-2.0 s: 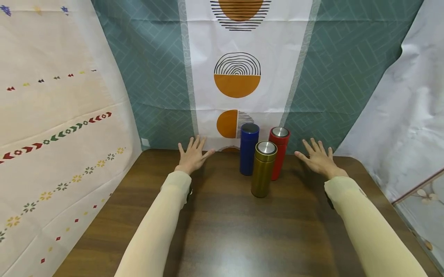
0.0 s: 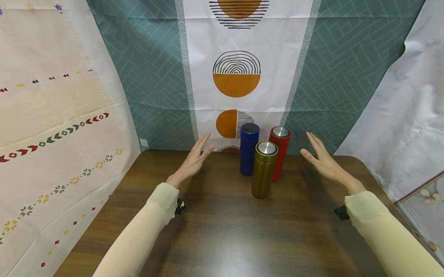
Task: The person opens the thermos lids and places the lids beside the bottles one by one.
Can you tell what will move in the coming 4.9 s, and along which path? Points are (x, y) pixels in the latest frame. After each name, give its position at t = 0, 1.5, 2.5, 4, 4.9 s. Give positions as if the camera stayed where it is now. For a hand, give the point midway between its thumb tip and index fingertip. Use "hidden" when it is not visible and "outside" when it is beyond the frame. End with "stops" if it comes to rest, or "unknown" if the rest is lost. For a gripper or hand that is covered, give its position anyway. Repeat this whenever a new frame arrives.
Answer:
left hand: (209, 140) (223, 145) (244, 149) (256, 148) (256, 148)
right hand: (304, 141) (292, 152) (279, 163) (267, 166) (262, 166)

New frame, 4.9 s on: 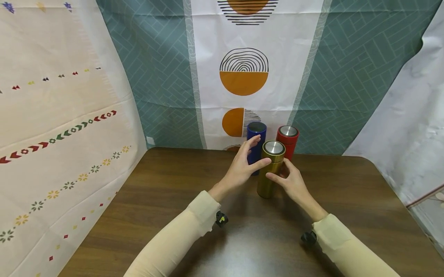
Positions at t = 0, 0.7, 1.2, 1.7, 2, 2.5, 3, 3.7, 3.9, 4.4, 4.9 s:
gold thermos bottle: (268, 177) (259, 177) (249, 183) (249, 188) stops
gold thermos lid with silver top: (274, 150) (263, 151) (253, 155) (252, 161) stops
left hand: (263, 148) (252, 145) (244, 147) (243, 155) (245, 156) (250, 160) (253, 163) stops
right hand: (269, 166) (259, 166) (249, 171) (249, 176) (249, 179) stops

